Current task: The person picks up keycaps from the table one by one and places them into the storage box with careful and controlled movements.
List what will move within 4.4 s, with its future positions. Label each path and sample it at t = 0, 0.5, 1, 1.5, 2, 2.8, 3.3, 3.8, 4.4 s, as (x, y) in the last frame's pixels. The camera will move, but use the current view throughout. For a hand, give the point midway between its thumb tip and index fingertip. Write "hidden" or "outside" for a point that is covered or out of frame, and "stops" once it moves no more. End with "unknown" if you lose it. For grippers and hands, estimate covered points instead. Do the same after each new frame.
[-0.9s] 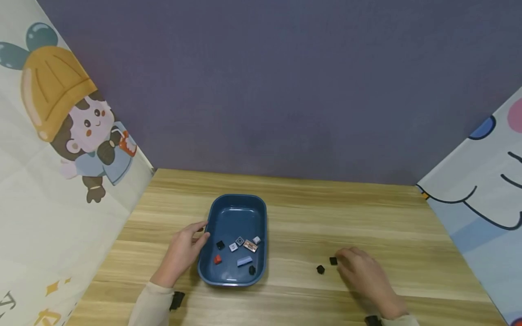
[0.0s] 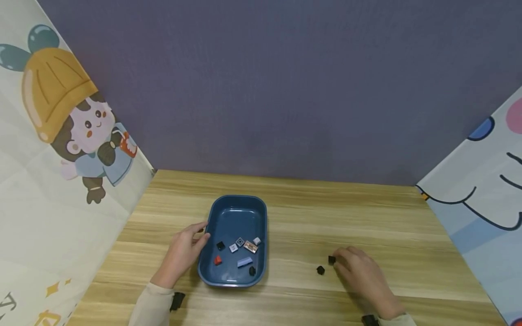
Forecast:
black square keycap: (331, 260) (305, 247) (271, 239) (256, 255) stops
small black keycap: (321, 270) (321, 270) (321, 270) (321, 270) (321, 270) (321, 270) (321, 269) (321, 268) (304, 247)
right hand: (338, 263) (311, 251) (276, 242) (263, 243) (280, 245) (318, 263) (323, 274) (323, 274) (308, 253)

